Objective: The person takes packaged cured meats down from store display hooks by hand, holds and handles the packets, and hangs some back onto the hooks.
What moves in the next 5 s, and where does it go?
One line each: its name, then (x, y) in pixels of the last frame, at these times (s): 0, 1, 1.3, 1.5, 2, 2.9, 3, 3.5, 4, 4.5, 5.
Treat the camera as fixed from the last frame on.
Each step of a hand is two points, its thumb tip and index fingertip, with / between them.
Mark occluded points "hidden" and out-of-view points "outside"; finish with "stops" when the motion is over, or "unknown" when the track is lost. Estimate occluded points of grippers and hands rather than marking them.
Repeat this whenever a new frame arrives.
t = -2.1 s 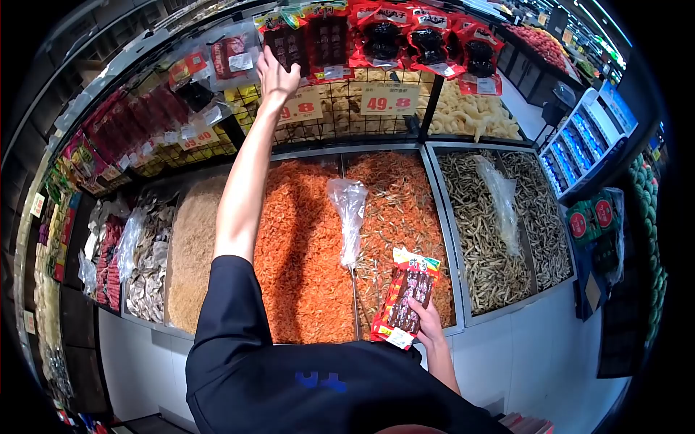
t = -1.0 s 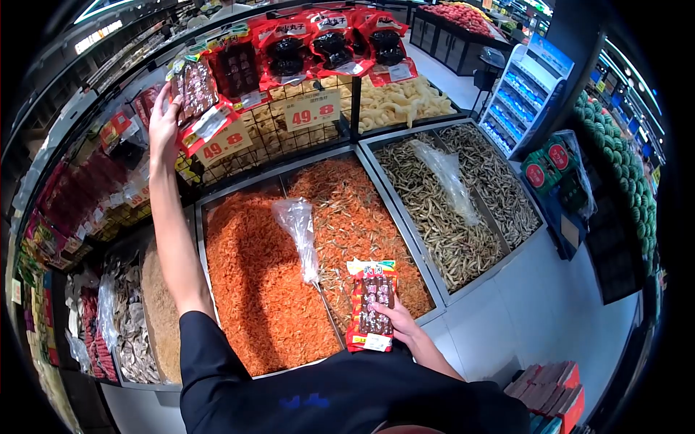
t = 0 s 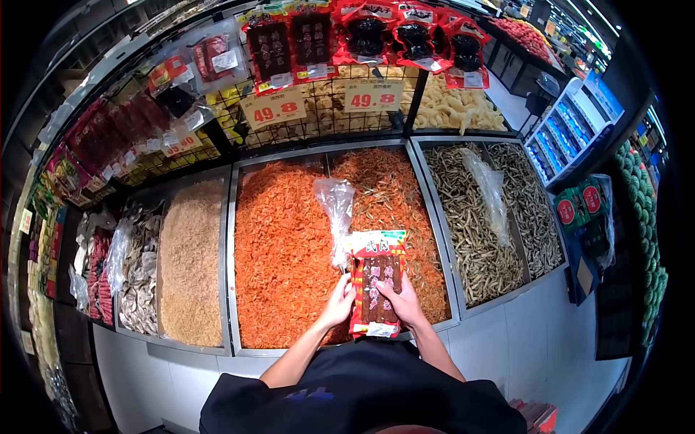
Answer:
bunch of red cured meat packets: (380, 289) (393, 292) (400, 294) (400, 296) (396, 297) (373, 292) (370, 295) (370, 298) (392, 288) (394, 298) (400, 302)
red cured meat packet: (268, 48) (268, 48) (268, 46) (271, 45) (288, 51) (366, 286) hidden hidden hidden hidden hidden
left hand: (354, 288)/(356, 276) (307, 139)/(304, 122) (276, 62)/(245, 47) (276, 60)/(246, 50) (276, 47)/(273, 49) (348, 276)/(353, 268) (345, 279)/(354, 271) (347, 284)/(357, 280) (360, 236)/(359, 243) (302, 58)/(284, 50) (321, 45)/(297, 48)
right hand: (379, 286)/(383, 271) (408, 290)/(398, 285) (415, 293)/(403, 289) (415, 295)/(403, 291) (411, 295)/(399, 291) (376, 293)/(394, 260) (372, 294)/(392, 262) (372, 295)/(381, 277) (414, 283)/(400, 278) (418, 295)/(400, 288) (423, 301)/(405, 294)

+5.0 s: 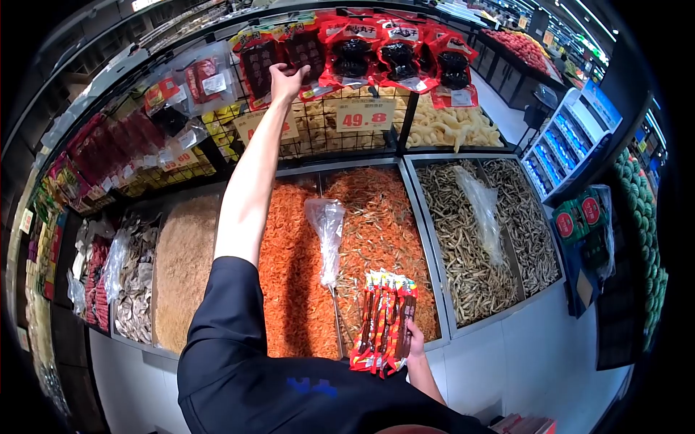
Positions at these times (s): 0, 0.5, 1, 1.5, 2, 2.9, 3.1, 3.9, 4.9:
bunch of red cured meat packets: (386, 322) (383, 321) (378, 324) (377, 324) (355, 319) (358, 324) (366, 323) hidden (370, 329)
red cured meat packet: (306, 54) (300, 62) (283, 110) (332, 288) hidden hidden (337, 322) (235, 143) (232, 109)
left hand: (309, 66)/(287, 69) (301, 64)/(296, 63) (274, 121)/(284, 113) (330, 294)/(327, 278) (331, 307)/(341, 301) (339, 323)/(340, 310) (341, 322)/(339, 307) (240, 142)/(240, 123) (234, 105)/(237, 91)
right hand: (408, 322)/(391, 314) (407, 321)/(391, 313) (402, 323)/(385, 316) (396, 325)/(384, 314) (360, 319)/(376, 292) (373, 325)/(372, 306) (382, 324)/(378, 309) unknown

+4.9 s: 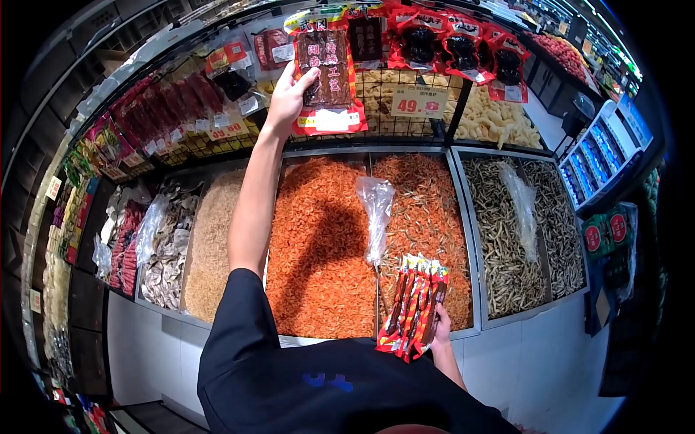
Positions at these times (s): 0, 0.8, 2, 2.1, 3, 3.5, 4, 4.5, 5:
red cured meat packet: hidden hidden hidden hidden (385, 302) (372, 223) (373, 79) (375, 68) (373, 63)
red cured meat packet: (325, 71) (327, 65) (333, 44) stops
left hand: (314, 72)/(315, 60) (308, 62)/(315, 59) (327, 74)/(324, 94) (334, 104)/(333, 118) (388, 295)/(389, 289) (362, 205)/(358, 190) (387, 58)/(368, 29) (389, 48)/(368, 19) (385, 43)/(365, 19)
right hand: (438, 305)/(421, 297) (437, 305)/(420, 296) (440, 307)/(424, 299) (439, 307)/(424, 299) (421, 301)/(412, 295) (437, 309)/(425, 302) stops

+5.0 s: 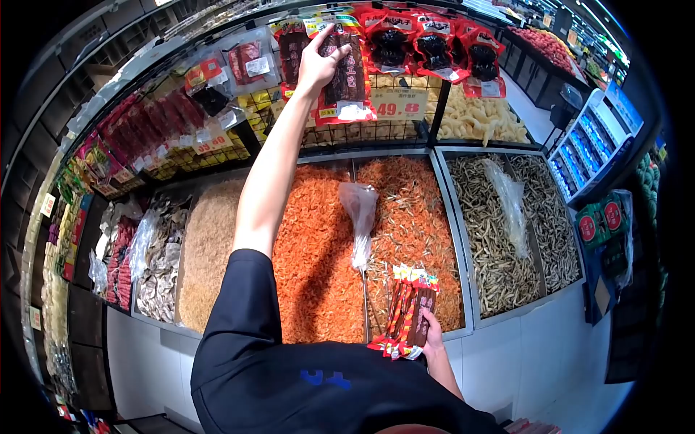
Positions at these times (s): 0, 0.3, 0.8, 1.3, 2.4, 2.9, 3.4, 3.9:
red cured meat packet: hidden hidden hidden hidden (337, 82) (337, 75) (338, 57) (338, 50)
red cured meat packet: (342, 69) (338, 50) (340, 50) (340, 50) hidden hidden hidden hidden
left hand: (352, 49)/(332, 27) (337, 45)/(332, 22) (381, 195)/(376, 208) (379, 294)/(381, 291) (341, 54)/(328, 36) (338, 46)/(331, 25) (338, 37)/(331, 21) (377, 169)/(374, 158)
right hand: (425, 310)/(412, 305) (423, 310)/(412, 304) (421, 309)/(409, 303) (407, 304)/(397, 301) (422, 309)/(412, 304) stops

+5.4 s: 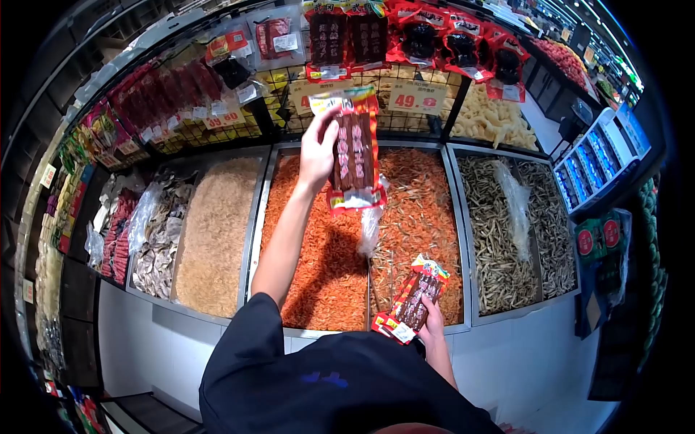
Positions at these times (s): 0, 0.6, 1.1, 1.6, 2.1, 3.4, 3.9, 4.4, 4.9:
red cured meat packet: (352, 150) (325, 59) (324, 59) (327, 56) (329, 38) (338, 32) stops
red cured meat packet: hidden hidden hidden hidden hidden (369, 142) (375, 63) (375, 60) (372, 37)
left hand: (337, 124)/(339, 110) (322, 31)/(313, 12) (320, 31)/(315, 11) (323, 28)/(317, 11) (334, 50)/(330, 31) (364, 121)/(362, 101) (385, 39)/(370, 14) (387, 39)/(371, 15) (369, 29)/(361, 2)

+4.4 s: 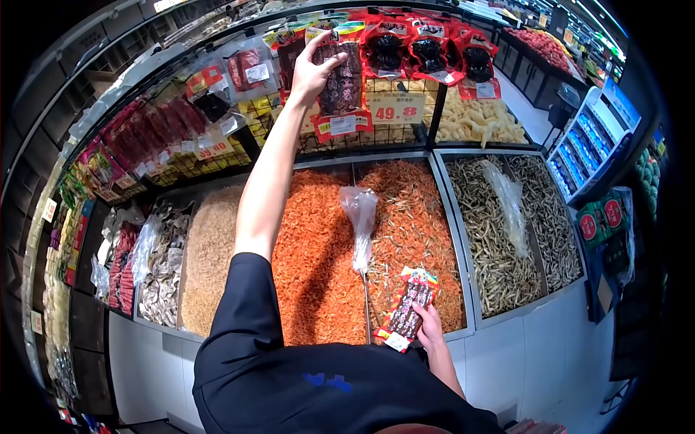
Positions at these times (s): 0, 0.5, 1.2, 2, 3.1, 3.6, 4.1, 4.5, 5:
red cured meat packet: (340, 80) (340, 55) stops
red cured meat packet: (408, 309) (410, 308) (383, 303) (294, 95) (295, 85) (299, 72) stops
left hand: (348, 58)/(331, 35) (336, 48)/(325, 23) (383, 289)/(386, 271) (296, 69)/(276, 48) (301, 60)/(283, 44) (306, 129)/(292, 103) (333, 323)/(329, 329) (324, 364)/(327, 368) (294, 431)/(294, 433)
right hand: (415, 306)/(412, 296) (416, 305)/(415, 296) (388, 301)/(395, 280) (408, 303)/(407, 290) (406, 304)/(404, 292) (411, 305)/(408, 294) (378, 322)/(371, 323) (348, 355)/(354, 363) (385, 408)/(387, 410)

